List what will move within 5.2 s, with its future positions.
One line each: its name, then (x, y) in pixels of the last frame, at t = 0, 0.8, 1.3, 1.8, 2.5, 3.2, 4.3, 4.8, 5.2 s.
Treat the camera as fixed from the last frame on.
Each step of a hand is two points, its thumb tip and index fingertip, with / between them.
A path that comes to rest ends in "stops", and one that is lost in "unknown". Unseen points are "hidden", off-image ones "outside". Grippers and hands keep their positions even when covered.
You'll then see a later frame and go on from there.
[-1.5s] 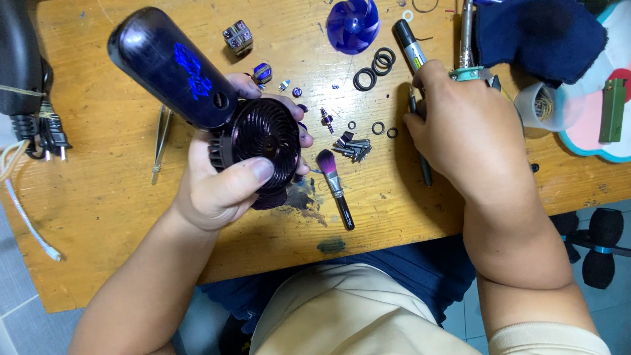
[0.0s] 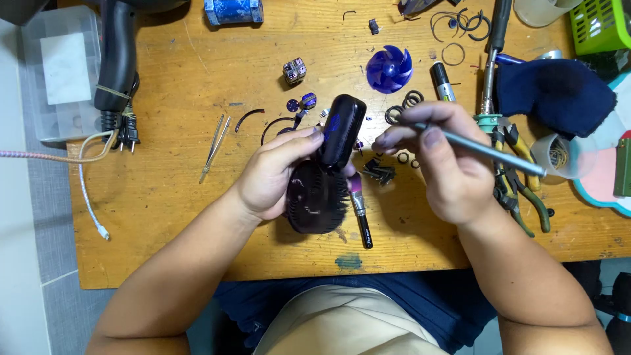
dark purple handheld fan: (329, 170) (334, 188) (337, 186) (338, 183) (338, 183) (338, 182) (336, 179) stops
gray precision screwdriver: (473, 146) (469, 192) (462, 197) (453, 196) (448, 195) (450, 202) (448, 204) (449, 198) (440, 197)
left hand: (322, 137)/(345, 150) (338, 158)/(357, 162) (339, 159)/(360, 151) (340, 156)/(359, 150) (340, 159)/(360, 146) (337, 154)/(360, 143) (335, 152)/(358, 147) (337, 151)/(359, 131) (335, 151)/(356, 124)
right hand: (426, 132)/(405, 117) (421, 174)/(417, 158) (413, 176)/(410, 162) (409, 171)/(404, 159) (403, 171)/(397, 159) (401, 180)/(398, 165) (395, 185)/(391, 169) (392, 176)/(387, 166) (390, 177)/(381, 166)

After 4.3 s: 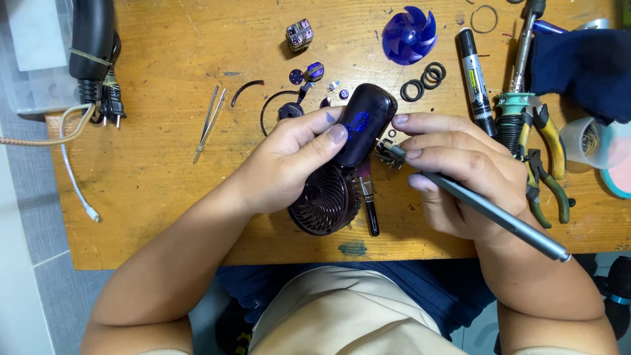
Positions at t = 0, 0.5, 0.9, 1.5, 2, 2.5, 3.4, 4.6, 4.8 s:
gray precision screwdriver: (475, 201) (477, 194) (466, 193) (469, 186) (471, 203) (455, 211) (459, 206) (452, 215) (475, 204)
left hand: (345, 135)/(370, 129) (347, 134)/(372, 110) (345, 134)/(368, 102) (344, 131)/(370, 108) (346, 136)/(373, 128) (339, 129)/(369, 121) (344, 140)/(373, 116) stops
right hand: (414, 177)/(411, 157) (412, 166)/(405, 154) (408, 167)/(398, 153) (414, 173)/(400, 149) (415, 180)/(408, 158) (399, 193)/(389, 171) (399, 189)/(390, 163) (391, 196)/(387, 171) (416, 185)/(410, 161)

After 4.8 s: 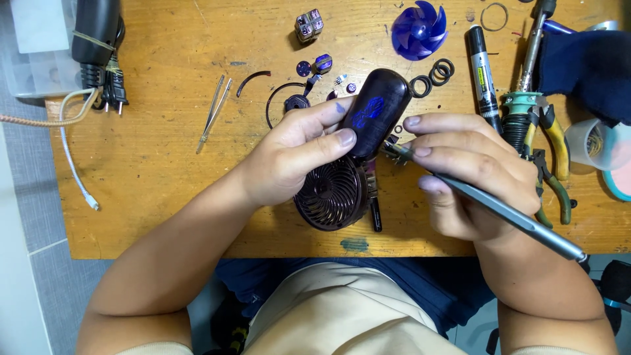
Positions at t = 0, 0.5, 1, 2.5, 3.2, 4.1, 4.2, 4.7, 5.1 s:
dark purple handheld fan: (356, 156) (357, 158) (357, 156) (367, 155) (362, 161) (364, 82) (362, 83) (349, 85) (347, 97)
gray precision screwdriver: (485, 199) (482, 202) (471, 199) (535, 178) (486, 115) (452, 195) (447, 196) (473, 188) (444, 208)
left hand: (352, 137)/(383, 112) (354, 139)/(383, 113) (354, 138)/(381, 110) (367, 155)/(375, 101) (349, 140)/(376, 103) (361, 144)/(382, 114) (361, 149)/(377, 114) (333, 136)/(359, 110) (341, 128)/(351, 117)
right hand: (426, 179)/(419, 156) (421, 180)/(415, 157) (411, 173)/(408, 156) (489, 166)/(456, 150) (440, 135)/(462, 99) (370, 179)/(390, 191) (372, 188)/(395, 195) (450, 218)/(444, 175) (420, 209)/(407, 183)

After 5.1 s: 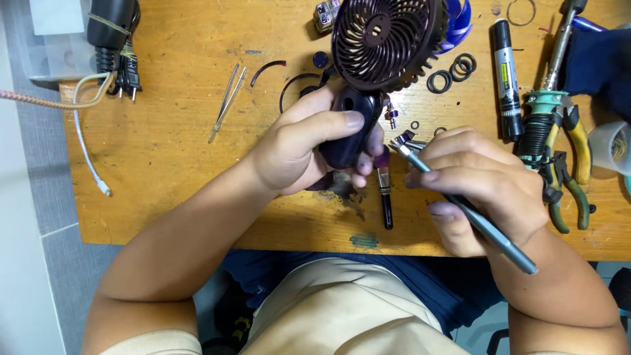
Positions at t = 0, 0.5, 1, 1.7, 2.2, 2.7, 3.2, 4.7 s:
dark purple handheld fan: (368, 89) (366, 87) (367, 87) (370, 92) (371, 94) (367, 91) (368, 93) (375, 102)
gray precision screwdriver: (465, 207) (456, 197) (450, 194) (447, 195) (447, 187) (441, 189) (440, 190) (458, 189)
left hand: (359, 121)/(369, 110) (357, 103)/(383, 118) (361, 111)/(375, 103) (366, 116)/(377, 99) (371, 123)/(378, 89) (362, 115)/(367, 110) (361, 116)/(369, 116) (367, 127)/(367, 128)
right hand: (440, 207)/(426, 180) (414, 188)/(424, 168) (408, 179)/(413, 165) (407, 180)/(404, 173) (406, 175)/(399, 165) (401, 176)/(396, 169) (402, 181)/(397, 175) (408, 178)/(410, 164)

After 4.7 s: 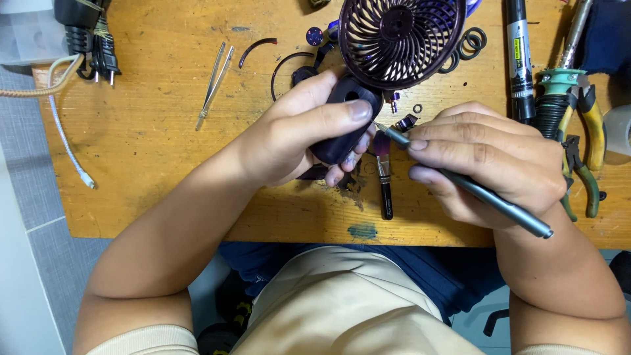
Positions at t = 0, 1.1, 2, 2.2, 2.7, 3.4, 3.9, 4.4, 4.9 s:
dark purple handheld fan: (373, 84) (371, 78) (370, 74) (360, 66) (363, 64) (360, 50) (352, 34) (332, 27) (334, 27)
gray precision screwdriver: (463, 180) (451, 193) (448, 187) (463, 183) (448, 191) (459, 182) (514, 172) (460, 195) (456, 196)
left hand: (363, 112)/(364, 113) (358, 99)/(373, 114) (349, 98)/(368, 119) (342, 97)/(365, 98) (347, 97)/(371, 100) (320, 56)/(380, 82) (342, 85)/(379, 45) (318, 67)/(363, 43) (327, 69)/(365, 43)
right hand: (408, 168)/(411, 153) (396, 184)/(398, 168) (405, 180)/(389, 166) (413, 180)/(401, 156) (399, 184)/(391, 167) (412, 171)/(399, 160) (465, 156)/(453, 138) (415, 178)/(422, 166) (419, 185)/(411, 165)

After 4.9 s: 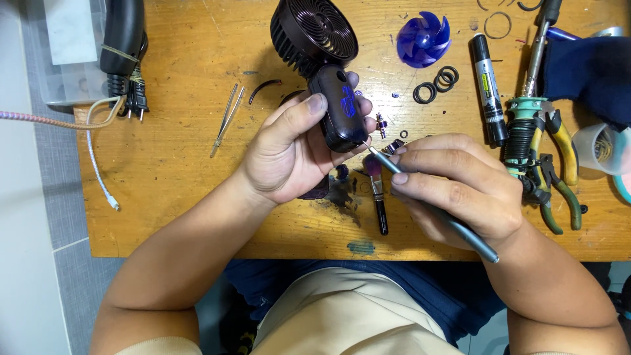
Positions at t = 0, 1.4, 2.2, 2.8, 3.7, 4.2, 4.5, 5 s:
dark purple handheld fan: (327, 70) (329, 69) (328, 68) (324, 68) (327, 71) (329, 72) (330, 73) (344, 82)
gray precision screwdriver: (433, 202) (434, 202) (435, 203) (427, 202) (434, 204) (439, 209) (453, 206) (468, 193)
left hand: (323, 102)/(354, 81) (331, 103)/(352, 77) (333, 103)/(352, 76) (332, 103)/(350, 75) (334, 104)/(350, 75) (337, 110)/(353, 78) (340, 115)/(350, 79) (365, 131)/(355, 82)
right hand: (401, 194)/(394, 178) (397, 183)/(394, 173) (388, 186)/(398, 172) (399, 184)/(391, 179) (390, 182)/(395, 171) (387, 186)/(403, 171) (398, 191)/(406, 174) (412, 173)/(422, 155)

